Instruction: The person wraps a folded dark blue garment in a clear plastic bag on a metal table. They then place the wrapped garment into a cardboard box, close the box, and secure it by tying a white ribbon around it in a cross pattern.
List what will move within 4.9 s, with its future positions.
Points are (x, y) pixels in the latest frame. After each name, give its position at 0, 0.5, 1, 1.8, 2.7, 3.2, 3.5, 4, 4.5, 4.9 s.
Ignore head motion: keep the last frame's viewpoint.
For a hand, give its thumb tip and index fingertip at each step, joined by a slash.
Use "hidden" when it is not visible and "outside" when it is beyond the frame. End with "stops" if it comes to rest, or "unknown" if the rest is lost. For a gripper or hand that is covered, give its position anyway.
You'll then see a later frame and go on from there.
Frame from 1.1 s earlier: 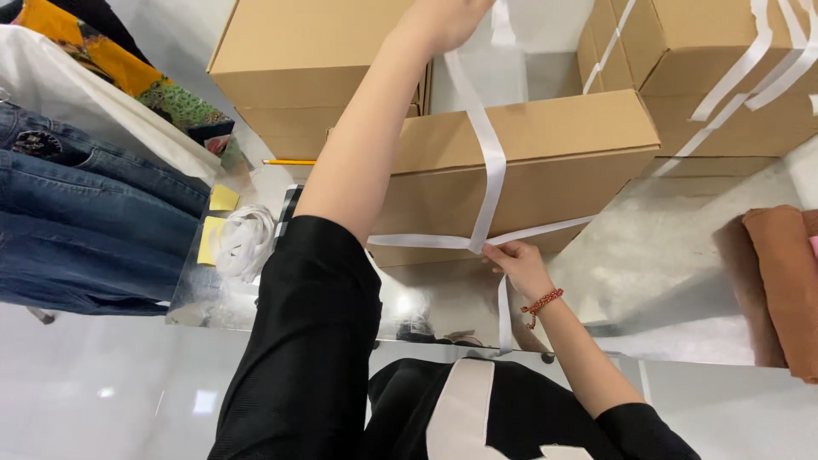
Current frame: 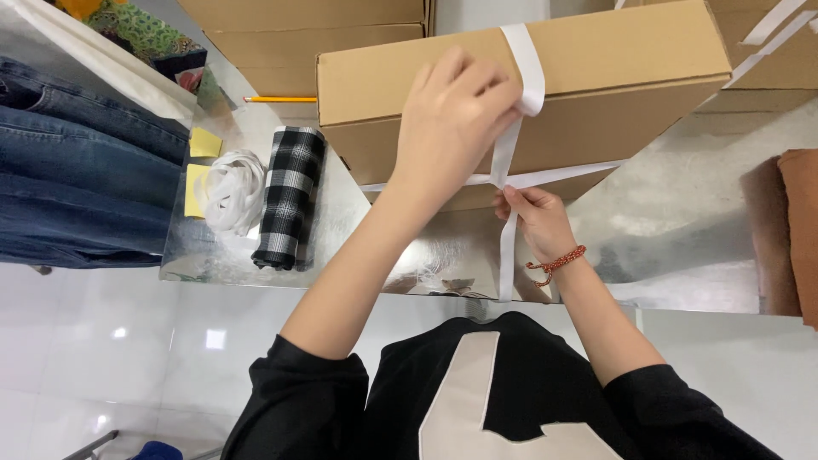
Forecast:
brown cardboard box: (524, 109) (518, 103) (519, 99) (523, 106) (491, 175) (467, 226) (469, 222) (485, 208) (478, 202) (478, 202)
white ribbon strip: (501, 176) (495, 173) (490, 170) (492, 176) (462, 163) (401, 197) (459, 160) (477, 194) (484, 210) (481, 205)
left hand: (513, 93)/(505, 105) (513, 71)/(477, 78) (509, 54)/(484, 65) (535, 139)/(511, 27) unknown
right hand: (507, 189)/(499, 195) (477, 196)/(467, 205) (473, 195)/(466, 206) (471, 197)/(467, 207) (526, 206)/(533, 198) (541, 63)/(539, 68) outside (536, 114)/(529, 118) (482, 326)/(477, 318) (467, 364)/(465, 349)

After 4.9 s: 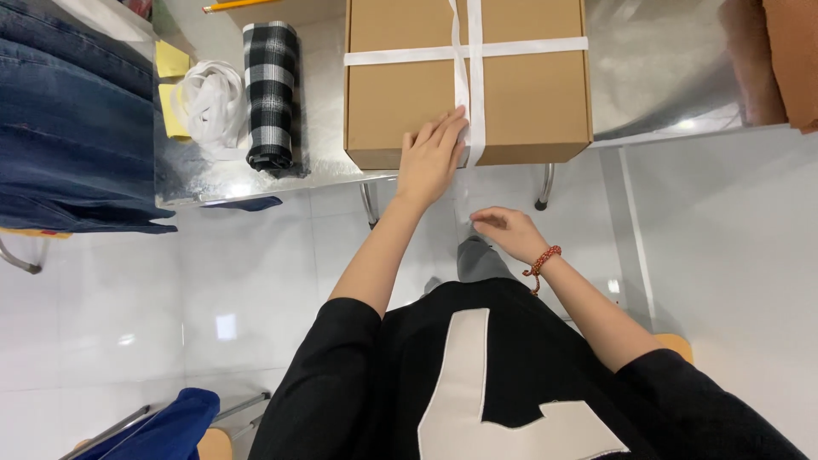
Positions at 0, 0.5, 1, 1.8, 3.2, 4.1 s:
white ribbon strip: (468, 54) (467, 54) (468, 48) (464, 53) (458, 59) (474, 38)
left hand: (463, 143)/(465, 122) (464, 119)/(447, 88) (476, 44)/(472, 46) (460, 53)/(457, 57) (452, 115)/(457, 105) (485, 24)/(484, 16)
right hand: (477, 223)/(473, 214) (517, 129)/(505, 126) (490, 17)/(477, 25) outside (464, 141)/(467, 146) outside

